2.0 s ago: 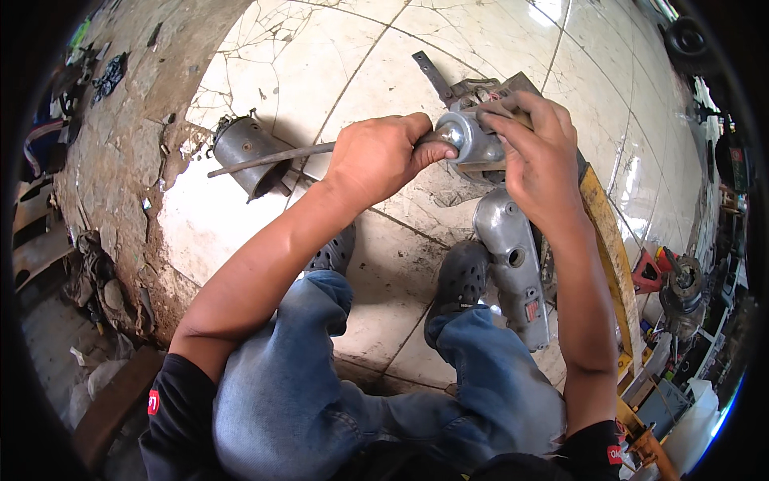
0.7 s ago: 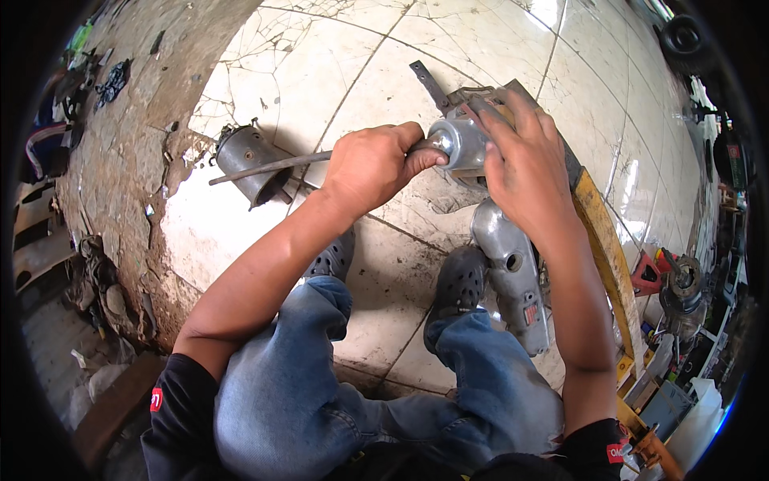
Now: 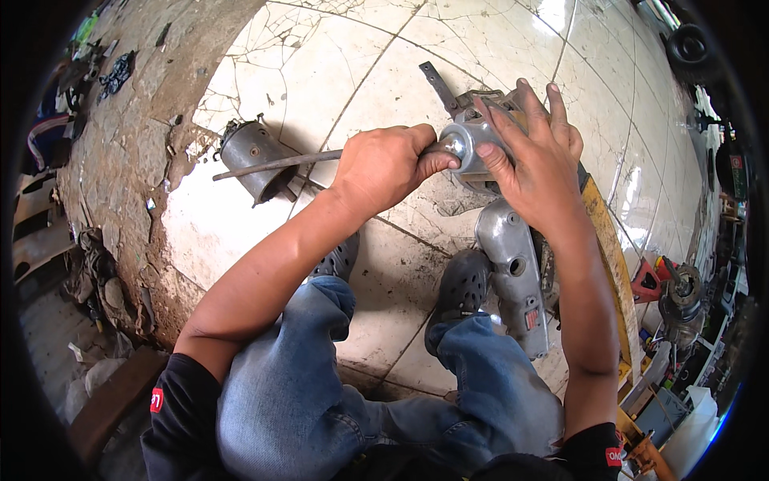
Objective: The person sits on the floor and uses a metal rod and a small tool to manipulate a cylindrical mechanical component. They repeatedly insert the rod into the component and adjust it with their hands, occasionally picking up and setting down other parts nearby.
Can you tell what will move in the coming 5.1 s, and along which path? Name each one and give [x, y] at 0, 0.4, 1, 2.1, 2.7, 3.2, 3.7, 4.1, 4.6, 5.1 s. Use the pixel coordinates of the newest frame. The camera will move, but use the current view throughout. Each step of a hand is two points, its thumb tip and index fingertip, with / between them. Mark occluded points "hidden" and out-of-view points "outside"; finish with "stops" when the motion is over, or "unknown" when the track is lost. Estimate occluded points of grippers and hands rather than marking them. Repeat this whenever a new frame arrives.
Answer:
reddish-brown sandpaper strip: [483, 111] [476, 116] [481, 110] [480, 109] [501, 125] [491, 117] [500, 151] [501, 145] [553, 133] [505, 163]
right hand: [475, 153]/[492, 115] [475, 157]/[492, 117] [469, 144]/[490, 110] [483, 127]/[489, 106] [481, 149]/[502, 119] [479, 143]/[498, 110] [481, 175]/[505, 137] [480, 170]/[499, 139] [543, 151]/[542, 133] [493, 193]/[511, 156]

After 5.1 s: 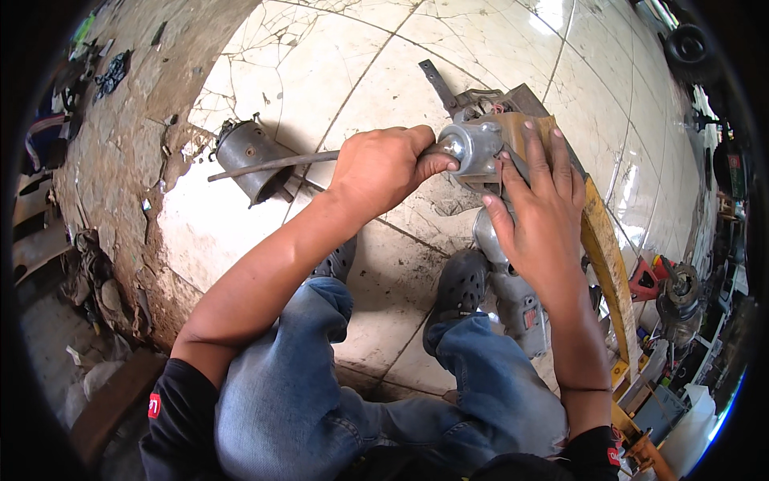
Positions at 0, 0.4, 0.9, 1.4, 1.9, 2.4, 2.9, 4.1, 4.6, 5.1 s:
reddish-brown sandpaper strip: [505, 162] [502, 164] [498, 138] [510, 131] [512, 168] [512, 157] [493, 151] [480, 176] [457, 212] [477, 169]
right hand: [492, 193]/[510, 155] [487, 195]/[509, 147] [482, 173]/[509, 125] [505, 160]/[518, 120] [510, 196]/[517, 157] [503, 190]/[509, 147] [484, 186]/[492, 139] [459, 194]/[487, 151] [438, 231]/[444, 215] [457, 189]/[469, 159]

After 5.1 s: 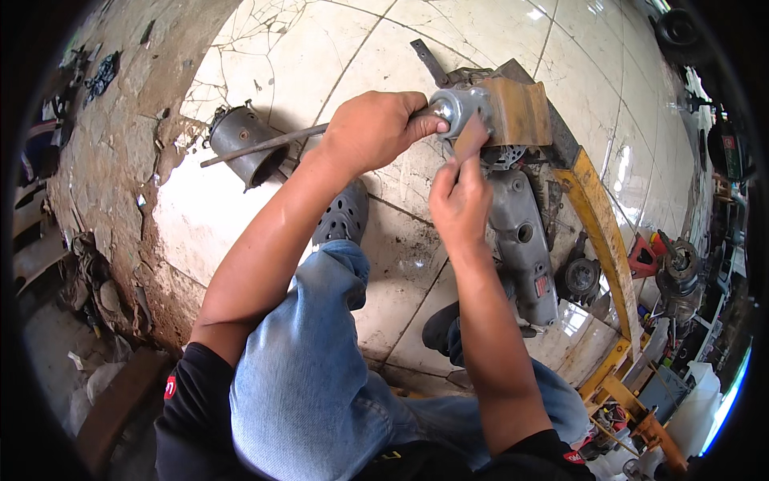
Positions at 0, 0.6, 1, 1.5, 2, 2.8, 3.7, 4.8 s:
reddish-brown sandpaper strip: [470, 139] [489, 138] [465, 130] [471, 111] [458, 135] [471, 109] [518, 119] [506, 105]
left hand: [446, 127]/[412, 120] [422, 118]/[415, 113] [423, 124]/[416, 119] [419, 121]/[412, 119] [419, 119]/[413, 119] [418, 119]/[414, 119] [422, 120]/[417, 121] [427, 120]/[423, 118]
right hand: [451, 160]/[461, 131] [470, 175]/[488, 137] [444, 171]/[476, 111] [433, 166]/[483, 110] [439, 164]/[478, 109] [443, 152]/[481, 100] [503, 150]/[513, 123] [496, 123]/[503, 126]

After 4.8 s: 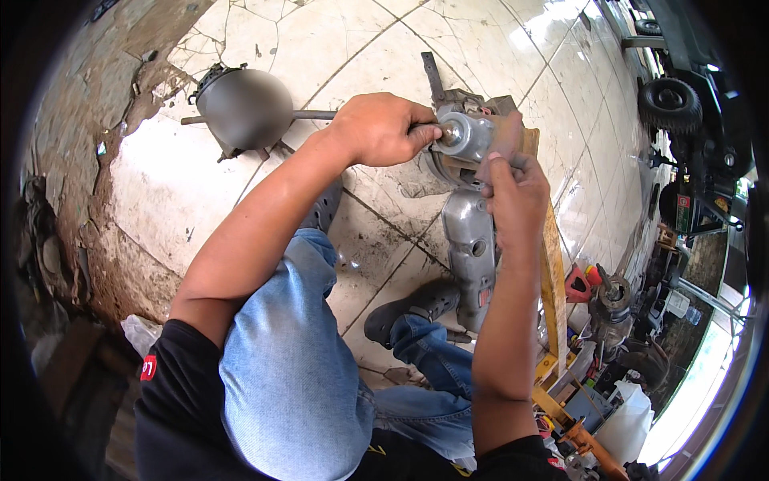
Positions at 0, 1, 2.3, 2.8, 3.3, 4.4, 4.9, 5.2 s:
reddish-brown sandpaper strip: [505, 141] [498, 146] [498, 135] [461, 179] [460, 180] [470, 137] [462, 150] [457, 163]
right hand: [494, 154]/[495, 157] [495, 145]/[488, 163] [488, 146]/[485, 159] [450, 187]/[455, 197] [456, 183]/[462, 194] [496, 158]/[497, 143] [492, 158]/[491, 144] [490, 162]/[489, 146]

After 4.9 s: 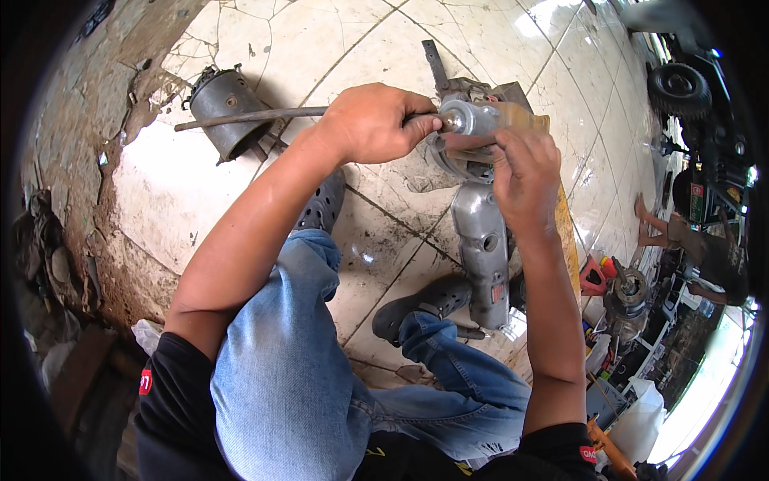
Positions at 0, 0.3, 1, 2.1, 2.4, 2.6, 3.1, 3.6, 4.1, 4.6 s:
gear shift lever with silver housing and rusty bracket: [460, 121] [459, 124] [460, 126] [459, 125] [459, 125] [459, 127] [440, 111] [421, 96] [405, 93] [418, 101]
reddish-brown sandpaper strip: [467, 141] [462, 154] [514, 107] [493, 111] [516, 173] [492, 242] [504, 265] [471, 258] [447, 245] [447, 245]
left hand: [434, 127]/[424, 122] [435, 127]/[425, 121] [435, 128]/[422, 124] [435, 127]/[423, 124] [433, 128]/[423, 124] [432, 128]/[422, 122] [411, 107]/[398, 107] [392, 92]/[380, 97] [382, 92]/[368, 94] [394, 100]/[381, 100]
right hand: [499, 149]/[496, 133] [496, 153]/[495, 136] [511, 130]/[517, 119] [497, 150]/[501, 143] [513, 211]/[515, 204] [510, 262]/[511, 253] [502, 279]/[503, 274] [483, 268]/[485, 263] [512, 238]/[511, 231] [514, 246]/[518, 243]

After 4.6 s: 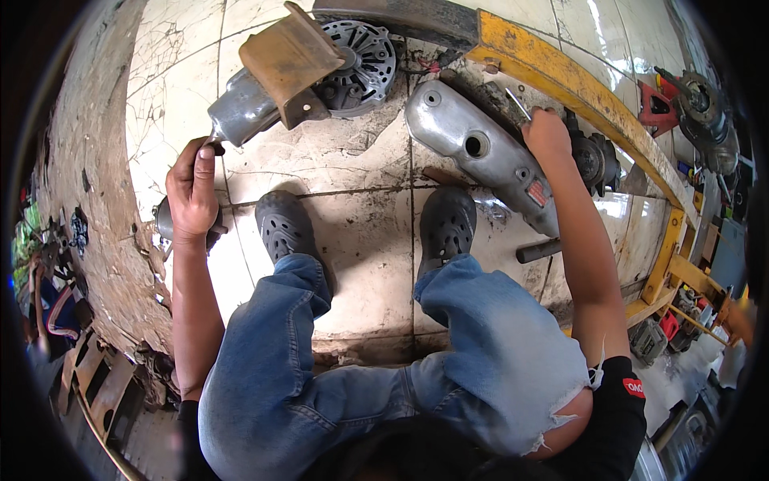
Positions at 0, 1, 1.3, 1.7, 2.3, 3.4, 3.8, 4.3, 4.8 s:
gear shift lever with silver housing and rusty bracket: [238, 113] [254, 108] [262, 105] [267, 95] [277, 90] [271, 95] stops
slim metal chisel tool: [520, 107] [561, 28] outside [174, 46] [166, 56] [167, 44] [186, 32] [153, 48] [175, 45]
left hand: [207, 146]/[218, 142] [227, 137]/[235, 135] [235, 136]/[244, 134] [240, 122]/[242, 118] [253, 119]/[252, 110] stops
right hand: [530, 126]/[535, 119] [560, 41]/[555, 26] outside [215, 37]/[259, 18] [209, 42]/[254, 22] [207, 24]/[252, 11] [221, 21]/[252, 14] [209, 29]/[237, 22] [234, 28]/[260, 19]

